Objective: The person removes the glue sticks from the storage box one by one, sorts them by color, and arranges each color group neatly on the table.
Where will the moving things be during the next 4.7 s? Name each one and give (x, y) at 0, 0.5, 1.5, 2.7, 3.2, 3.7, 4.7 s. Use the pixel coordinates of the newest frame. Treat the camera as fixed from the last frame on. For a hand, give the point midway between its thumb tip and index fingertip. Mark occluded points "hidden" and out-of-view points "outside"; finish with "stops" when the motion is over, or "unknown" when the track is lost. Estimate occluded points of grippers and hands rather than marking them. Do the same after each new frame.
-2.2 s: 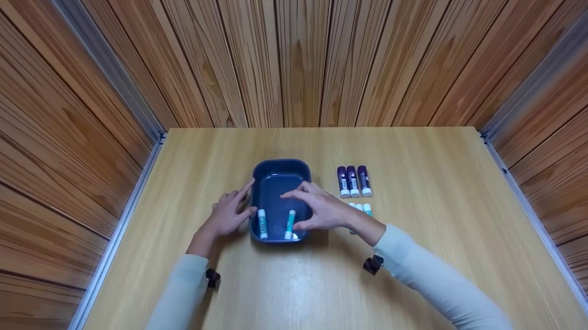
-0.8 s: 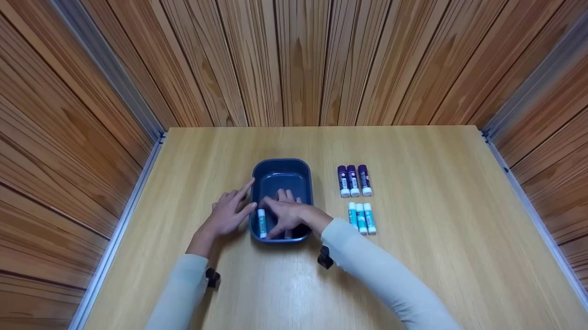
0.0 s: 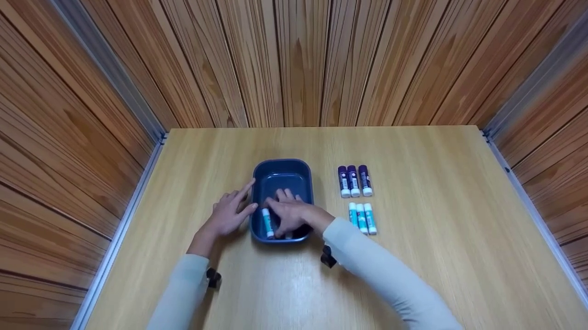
teal and white glue stick: (267, 223) (271, 223) (274, 217) (300, 206) (323, 207) (347, 213) (378, 214)
right hand: (272, 219) (274, 221) (276, 216) (304, 206) (327, 208) (350, 212) (382, 215)

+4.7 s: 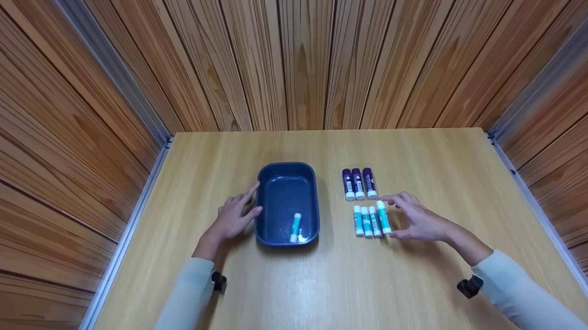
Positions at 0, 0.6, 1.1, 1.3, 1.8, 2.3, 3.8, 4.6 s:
teal and white glue stick: (296, 227) (296, 227) (296, 227) (296, 227) (296, 227) (296, 227) (296, 227) (281, 226)
right hand: (388, 218) (388, 220) (386, 222) (386, 222) (386, 219) (376, 213) (291, 219) (279, 222)

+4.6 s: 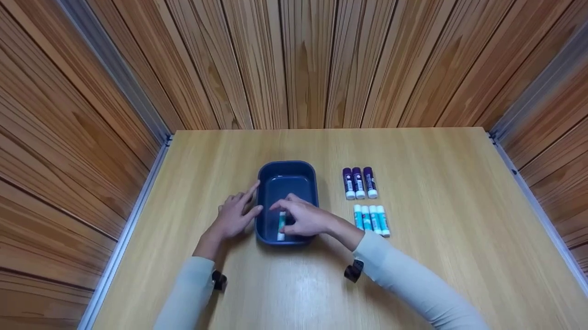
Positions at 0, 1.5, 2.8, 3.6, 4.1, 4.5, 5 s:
teal and white glue stick: (281, 225) (268, 227) (279, 233) (286, 220) (296, 215) (309, 211) (329, 209)
right hand: (279, 220) (271, 225) (283, 232) (289, 219) (299, 215) (311, 211) (332, 210)

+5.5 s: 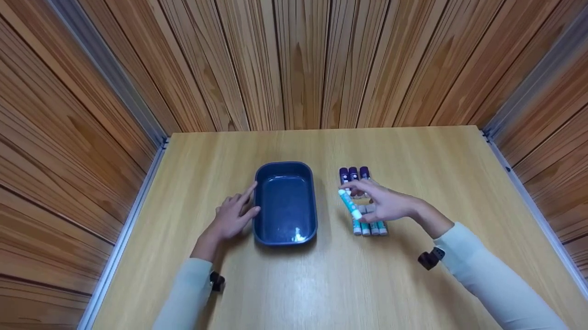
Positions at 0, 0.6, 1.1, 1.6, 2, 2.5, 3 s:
teal and white glue stick: (350, 204) (377, 201) (384, 204) (387, 214) stops
right hand: (354, 204) (379, 201) (388, 204) (390, 215) (388, 219) (387, 219) (388, 213)

